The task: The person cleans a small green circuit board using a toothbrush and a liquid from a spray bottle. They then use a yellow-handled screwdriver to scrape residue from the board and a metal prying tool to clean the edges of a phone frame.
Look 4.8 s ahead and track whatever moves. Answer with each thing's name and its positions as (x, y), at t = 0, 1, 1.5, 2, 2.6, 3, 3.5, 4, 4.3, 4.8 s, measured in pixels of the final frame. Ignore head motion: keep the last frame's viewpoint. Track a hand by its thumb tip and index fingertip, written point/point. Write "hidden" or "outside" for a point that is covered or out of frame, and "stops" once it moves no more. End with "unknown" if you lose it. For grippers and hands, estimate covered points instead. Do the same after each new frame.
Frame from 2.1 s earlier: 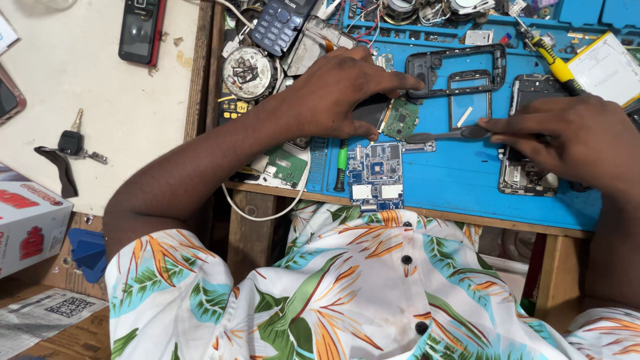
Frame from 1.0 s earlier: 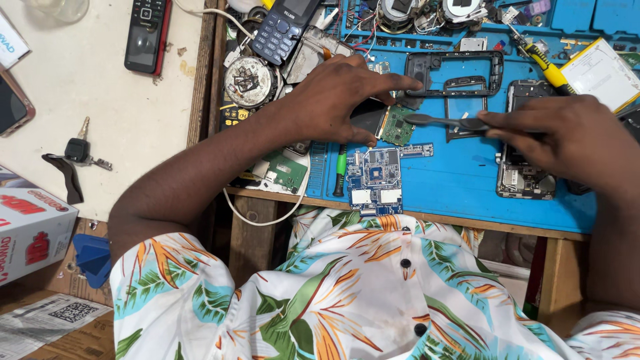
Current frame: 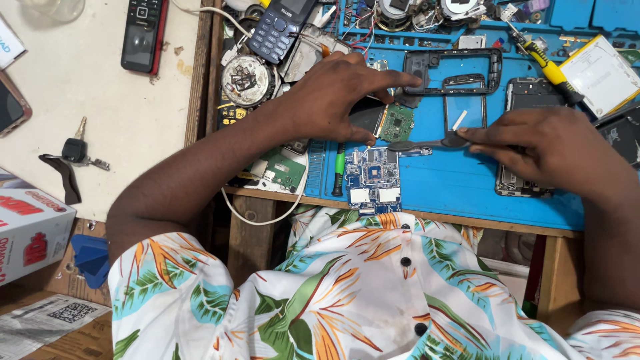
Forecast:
dark gray toothbrush: (454, 142) (447, 119) (456, 128) (442, 133) (436, 133) (445, 133) (437, 134) (438, 133) (437, 134) (445, 134)
right hand: (481, 155)/(465, 135) (478, 138)/(463, 113) (482, 146)/(468, 123) (477, 152)/(454, 127) (470, 150)/(452, 122) (466, 153)/(450, 127) (469, 151)/(453, 126) stops

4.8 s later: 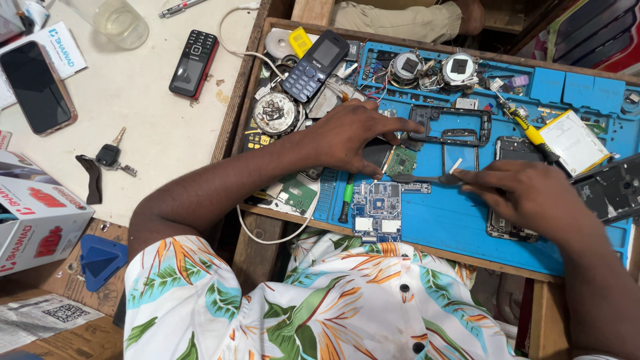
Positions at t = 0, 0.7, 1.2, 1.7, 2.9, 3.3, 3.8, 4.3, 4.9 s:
dark gray toothbrush: (447, 180) (442, 177) (456, 181) (443, 179) (463, 183) (454, 176) (452, 171) (445, 175) (457, 176)
right hand: (467, 196)/(456, 176) (477, 196)/(455, 172) (485, 199)/(459, 177) (483, 196)/(458, 175) (493, 197)/(467, 171) (483, 193)/(466, 168) (478, 194)/(462, 172) (477, 197)/(456, 172) (486, 194)/(467, 172)

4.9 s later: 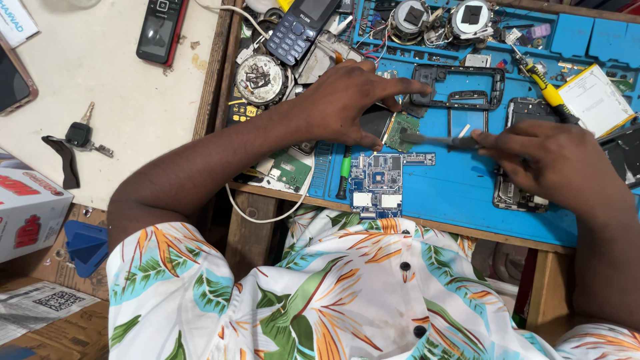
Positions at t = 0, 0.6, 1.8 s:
right hand: (494, 163)/(473, 139) (485, 162)/(464, 134) (472, 165)/(460, 139)

